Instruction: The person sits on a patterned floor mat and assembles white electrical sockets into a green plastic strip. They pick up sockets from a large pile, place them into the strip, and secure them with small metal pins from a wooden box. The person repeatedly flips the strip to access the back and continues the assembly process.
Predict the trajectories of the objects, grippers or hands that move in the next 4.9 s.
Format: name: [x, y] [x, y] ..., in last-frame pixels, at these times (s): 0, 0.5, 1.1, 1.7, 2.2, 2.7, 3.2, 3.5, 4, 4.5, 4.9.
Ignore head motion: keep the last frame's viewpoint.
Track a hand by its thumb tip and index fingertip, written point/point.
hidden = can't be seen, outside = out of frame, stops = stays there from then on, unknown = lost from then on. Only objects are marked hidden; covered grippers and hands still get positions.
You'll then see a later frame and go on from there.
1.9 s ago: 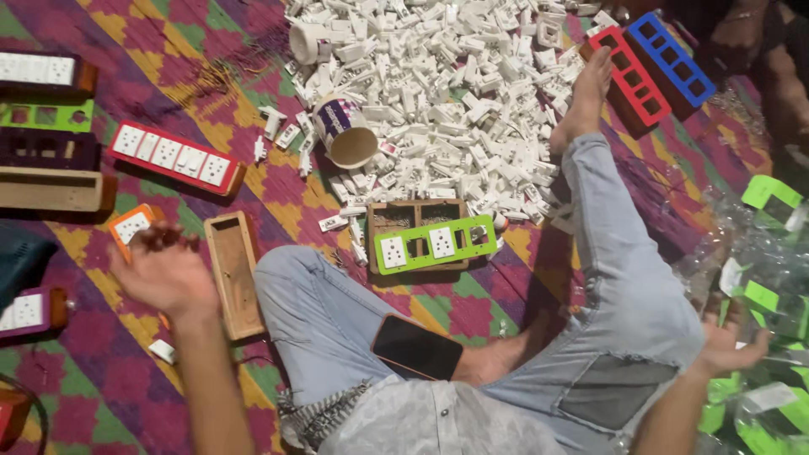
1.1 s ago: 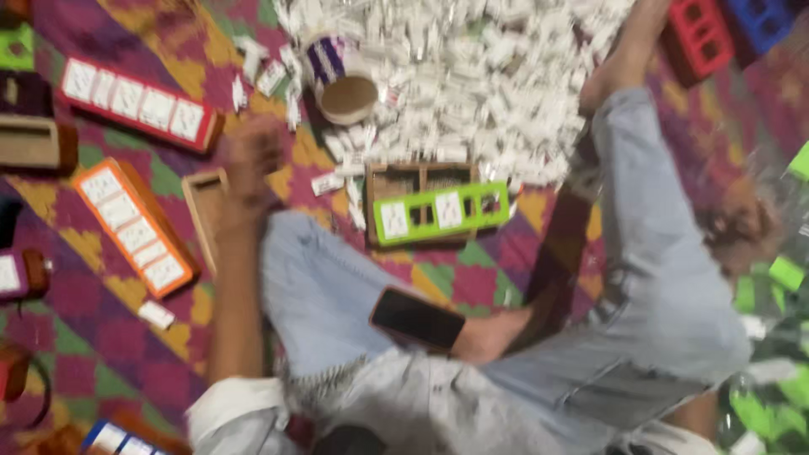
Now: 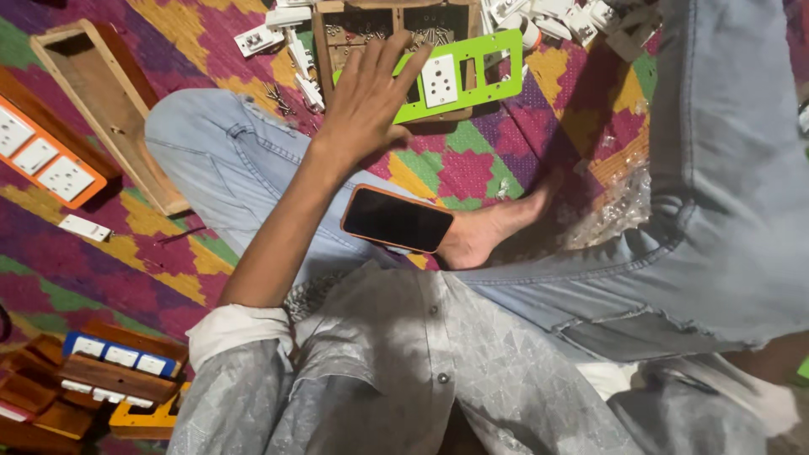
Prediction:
green plastic socket strip: [432, 81] outside outside [463, 52] [507, 19] [493, 29] outside outside [507, 6] outside outside
white switch module: hidden hidden hidden hidden hidden hidden outside outside outside outside [505, 0]
left hand: [406, 139]/[425, 48] [405, 12]/outside outside [415, 57]/outside [430, 12]/[446, 19] [437, 32]/[451, 37] outside outside outside [460, 23]/outside [461, 21]/outside
right hand: [728, 51]/[711, 61] outside outside [515, 31]/outside outside unknown

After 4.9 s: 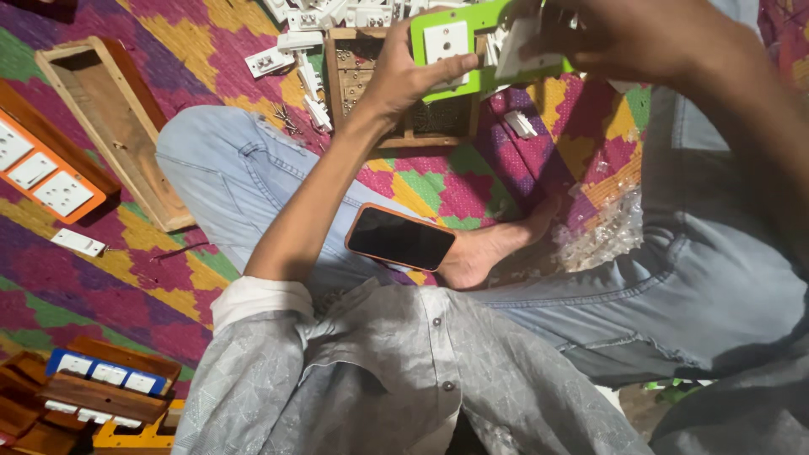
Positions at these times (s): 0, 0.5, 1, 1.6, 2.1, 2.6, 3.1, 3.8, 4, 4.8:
green plastic socket strip: [516, 40] [476, 36] [394, 22] outside outside outside [478, 4] [502, 28] [500, 27] [506, 43]
white switch module: [516, 48] [474, 34] [391, 16] [436, 2] [440, 1] [444, 8] [451, 15] [468, 39] [467, 42] [466, 52]
left hand: [474, 64]/[469, 38] [462, 51]/[450, 25] outside [426, 21]/outside [429, 20]/outside [432, 25]/outside [443, 31]/outside [458, 52]/[443, 20] [458, 55]/[444, 23] [457, 65]/[451, 19]
right hand: [542, 41]/[538, 12] [502, 55]/[497, 32] [454, 124]/[439, 114] [462, 113]/[459, 110] [468, 129]/[463, 114] [490, 101]/[483, 78] [497, 29]/[483, 19] [491, 15]/[489, 15] [482, 20]/[483, 20] [474, 32]/[484, 4]

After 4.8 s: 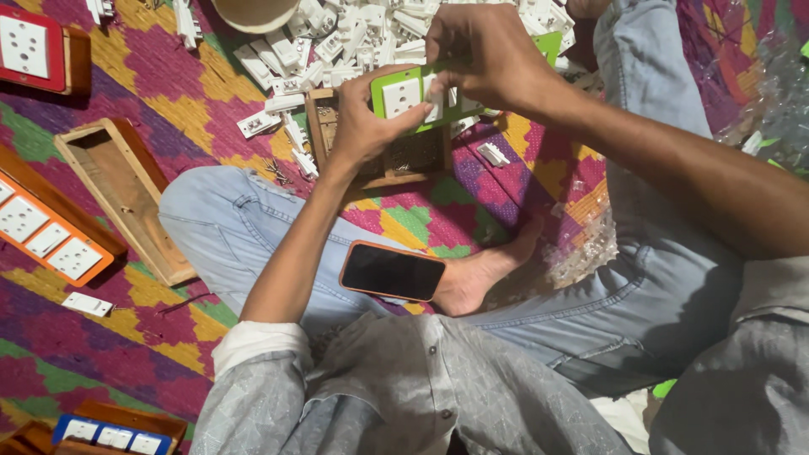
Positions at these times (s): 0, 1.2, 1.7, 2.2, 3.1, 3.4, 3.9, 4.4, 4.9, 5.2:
green plastic socket strip: [468, 86] [468, 87] [464, 97] [463, 99] [460, 101] [460, 102] [458, 102] [456, 91] [456, 94] [452, 99]
right hand: [437, 80]/[442, 56] [435, 79]/[431, 65] [440, 87]/[432, 74] [449, 82]/[436, 67] [432, 89]/[433, 64] [432, 93]/[432, 70] [428, 92]/[425, 65] [431, 89]/[425, 64] [434, 92]/[429, 76] [436, 91]/[429, 77]

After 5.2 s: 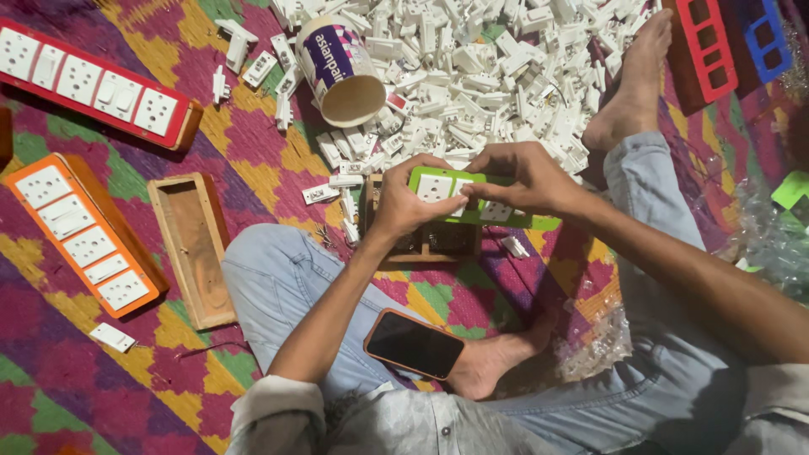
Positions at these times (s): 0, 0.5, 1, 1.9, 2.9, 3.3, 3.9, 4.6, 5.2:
green plastic socket strip: [485, 200] [494, 191] [503, 205] [491, 183] [499, 213] [485, 216] [477, 222] [469, 180] [503, 179]
white switch module: [463, 195] [461, 188] [466, 205] [453, 184] [467, 207] hidden hidden [425, 173] [468, 167]
left hand: [462, 200]/[449, 174] [469, 184]/[457, 155] [468, 195]/[461, 165] [458, 183]/[444, 169] [470, 202]/[461, 180] [450, 203]/[443, 179] [441, 209]/[432, 189] [414, 164]/[397, 135] [463, 200]/[464, 155]
right hand: [473, 192]/[467, 180] [469, 174]/[474, 161] [486, 197]/[475, 191] [558, 105]/[598, 44] [471, 195]/[453, 179] [462, 198]/[433, 168] [451, 204]/[443, 195] [489, 152]/[511, 159] [515, 152]/[536, 161]

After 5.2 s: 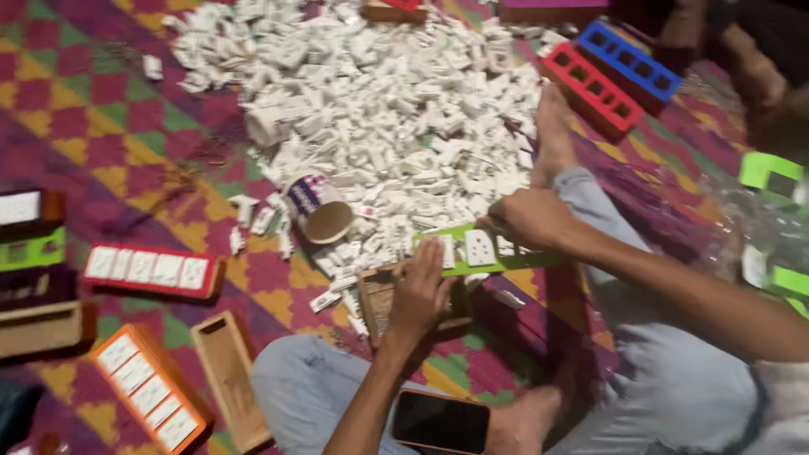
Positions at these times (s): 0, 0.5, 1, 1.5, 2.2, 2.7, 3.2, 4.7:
green plastic socket strip: [480, 250] [487, 253] [482, 251] [496, 261] [428, 277] [388, 286] [388, 282] [387, 214]
white switch module: [447, 250] [451, 259] [447, 257] [457, 269] hidden hidden hidden [405, 254]
left hand: [455, 279]/[439, 242] [466, 287]/[448, 240] [461, 283]/[441, 239] [474, 295]/[453, 251] [400, 242]/[390, 223] [356, 285]/[379, 275] [351, 268]/[373, 251] [374, 252]/[405, 230]
right hand: [480, 226]/[504, 228] [484, 228]/[510, 231] [482, 229]/[508, 229] [493, 241]/[512, 242] [514, 183]/[511, 191] [487, 281]/[483, 274] [460, 354]/[432, 325] [470, 315]/[470, 300]

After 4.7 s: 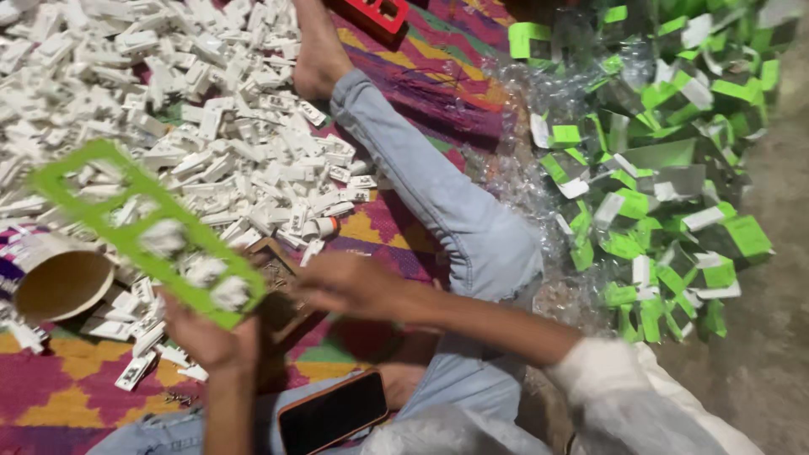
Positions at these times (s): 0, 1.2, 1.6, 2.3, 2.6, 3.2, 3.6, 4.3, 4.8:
green plastic socket strip: [149, 234] [306, 280] [302, 276] [290, 257] [287, 234] [278, 225] stops
white switch module: [202, 269] [309, 285] [309, 291] [305, 286] [307, 276] [295, 259] stops
left hand: [152, 289]/[191, 240] [270, 301]/[312, 276] [270, 303]/[314, 284] [261, 297]/[306, 270] [270, 288]/[305, 261] [258, 268]/[294, 241] [256, 267]/[293, 242] [254, 270]/[290, 242] [260, 268]/[296, 247]
right hand: [302, 302]/[294, 288] [325, 288]/[321, 278] [319, 288]/[318, 279] [318, 284]/[317, 275] [318, 282]/[320, 272] [311, 270]/[304, 260] [305, 266]/[305, 255] [303, 267]/[305, 258] [308, 274]/[301, 263]

